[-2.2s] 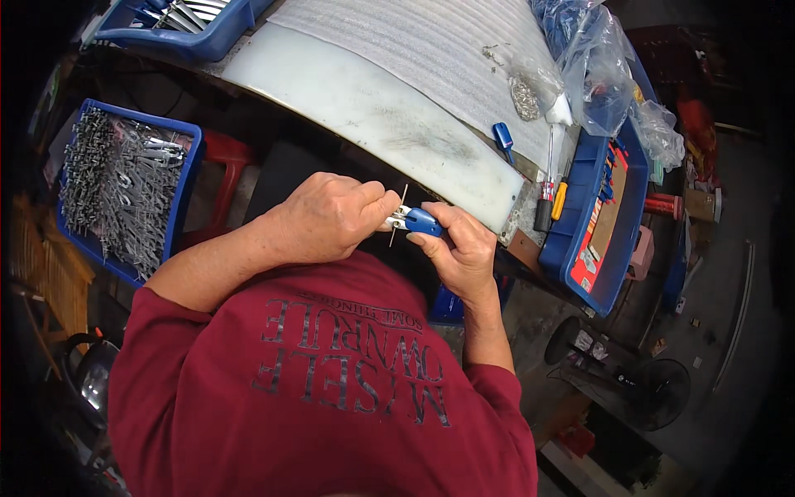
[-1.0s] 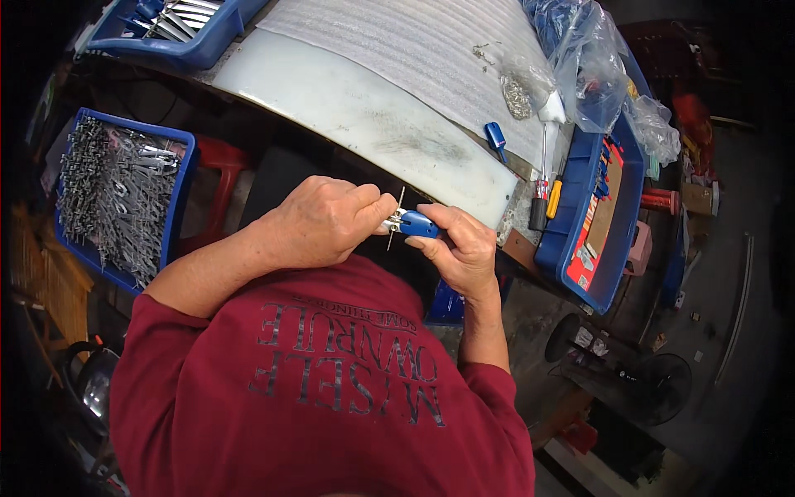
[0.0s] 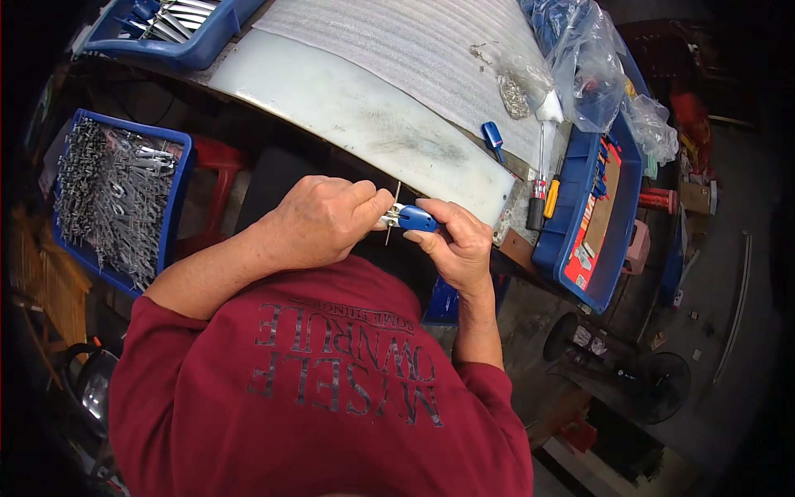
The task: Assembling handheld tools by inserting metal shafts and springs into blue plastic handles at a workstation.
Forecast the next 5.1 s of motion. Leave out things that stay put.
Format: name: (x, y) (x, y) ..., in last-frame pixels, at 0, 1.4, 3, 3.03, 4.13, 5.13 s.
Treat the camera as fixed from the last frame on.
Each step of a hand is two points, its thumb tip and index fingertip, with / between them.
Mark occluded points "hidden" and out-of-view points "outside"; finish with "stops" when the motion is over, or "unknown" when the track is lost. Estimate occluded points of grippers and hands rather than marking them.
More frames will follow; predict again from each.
blue plastic handle: hidden (415, 206) (419, 131) (419, 131) (416, 132) (416, 137)
metal compass legs with cross pin: (386, 215) (387, 203) (389, 132) (389, 132) (389, 131) (395, 135)
left hand: (375, 226)/(376, 209) (377, 214)/(374, 197) (380, 142)/(378, 126) (380, 142)/(378, 126) (380, 140)/(376, 128) (372, 142)/(374, 132)

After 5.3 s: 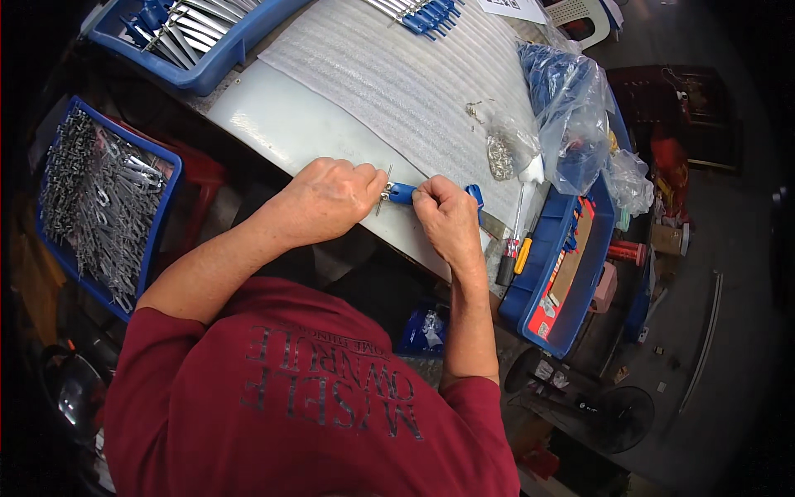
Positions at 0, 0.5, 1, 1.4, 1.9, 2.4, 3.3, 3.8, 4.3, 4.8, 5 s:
blue plastic handle: (402, 194) (405, 192) (407, 191) (408, 192) (406, 193) (404, 193) (403, 191) (407, 197) (411, 217) (414, 231) (410, 243)
metal compass legs with cross pin: (384, 191) (384, 187) (385, 187) (387, 189) (384, 189) (383, 190) (383, 188) (385, 194) (390, 217) (393, 231) (391, 243)
left hand: (360, 194)/(365, 185) (358, 194)/(367, 182) (359, 193)/(367, 184) (364, 195)/(369, 184) (362, 194)/(369, 182) (362, 196)/(371, 181) (362, 192)/(367, 184) (368, 198)/(370, 187) (370, 219)/(373, 202) (369, 229)/(377, 209) (370, 237)/(373, 222)
right hand: (419, 191)/(423, 198) (446, 178)/(449, 180) (479, 131)/(480, 135) (479, 135)/(481, 136) (424, 199)/(428, 205) (420, 197)/(426, 202) (418, 195)/(427, 200) (420, 195)/(425, 192) (420, 215)/(415, 214) (423, 223)/(417, 222) (422, 233)/(417, 234)

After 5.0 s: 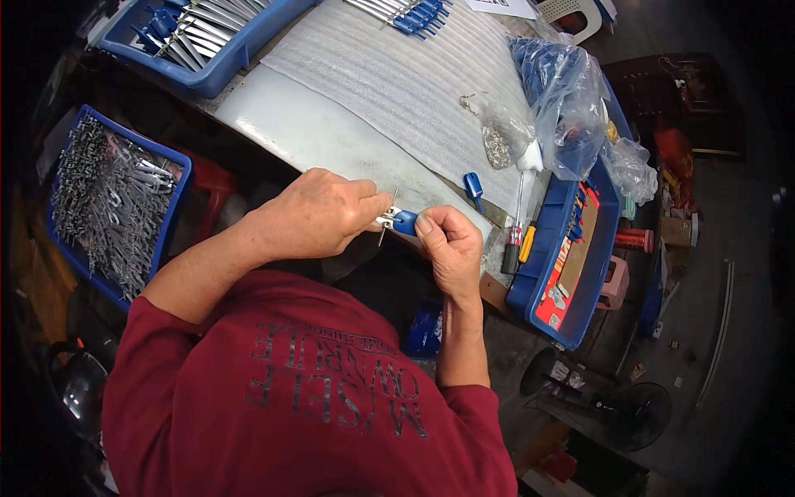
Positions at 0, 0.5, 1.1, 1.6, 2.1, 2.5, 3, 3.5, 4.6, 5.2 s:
blue plastic handle: (406, 222) (403, 228) (414, 226) (414, 205) (393, 34) stops
metal compass legs with cross pin: (385, 219) (384, 224) (389, 221) (391, 198) (370, 27) (377, 21) (370, 17) (362, 14) stops
left hand: (370, 223)/(372, 208) (369, 234)/(380, 210) (373, 230)/(381, 209) (373, 199)/(381, 184) (367, 38)/(366, 30) (370, 27)/(377, 23) (375, 33)/(379, 27) (189, 163)/(178, 156) (94, 241)/(93, 253) (98, 243)/(97, 248)
right hand: (420, 217)/(416, 221) (414, 224)/(411, 231) (433, 221)/(418, 228) (434, 204)/(429, 195) (430, 204)/(435, 188) (433, 205)/(437, 192) (436, 209)/(441, 192) (454, 196)/(453, 186) (459, 190)/(458, 181) (457, 190)/(456, 181)

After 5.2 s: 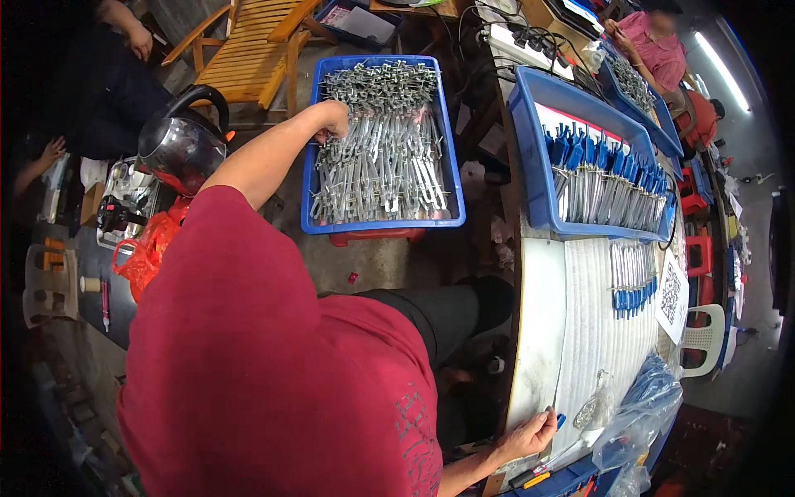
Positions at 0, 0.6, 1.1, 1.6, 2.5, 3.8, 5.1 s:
metal compass legs with cross pin: hidden hidden hidden (339, 99) (496, 361) (507, 372) (512, 375)
left hand: (335, 137)/(331, 137) (333, 131)/(335, 131) (330, 126)/(332, 123) (329, 82)/(334, 82) (516, 346)/(511, 351) (512, 375)/(512, 372) (514, 380)/(513, 373)
right hand: (547, 415)/(550, 409) (546, 416)/(549, 410) (547, 416)/(550, 411) (543, 415)/(547, 410) (485, 373)/(476, 374) (495, 382)/(493, 380) (501, 385)/(497, 382)

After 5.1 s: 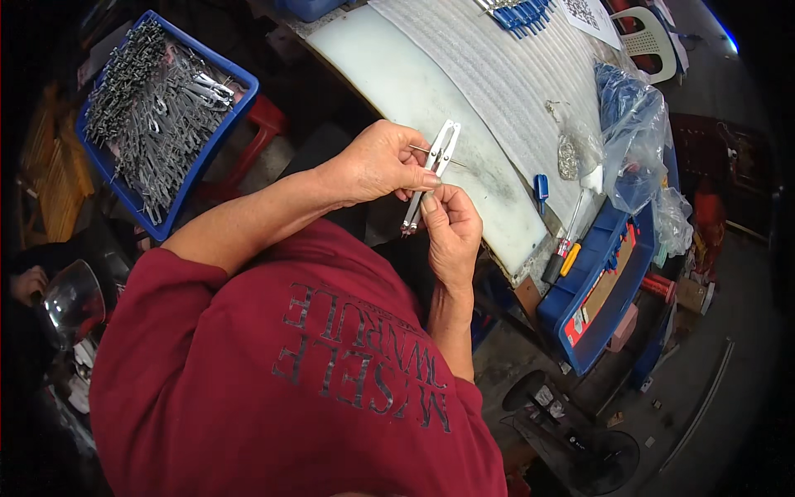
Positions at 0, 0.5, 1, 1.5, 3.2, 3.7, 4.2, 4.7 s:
metal compass legs with cross pin: (430, 176) (431, 177) (430, 194) (431, 197) (428, 203) (427, 203) stops
left hand: (437, 181)/(431, 174) (437, 181)/(433, 176) (436, 199)/(436, 194) (435, 188)/(436, 190) (435, 196)/(437, 195) stops
right hand: (426, 198)/(422, 196) (430, 195)/(424, 194) (453, 188)/(446, 185) (452, 188)/(446, 191) (451, 194)/(445, 198) (447, 194)/(442, 199) (450, 193)/(444, 195) (453, 190)/(443, 195)

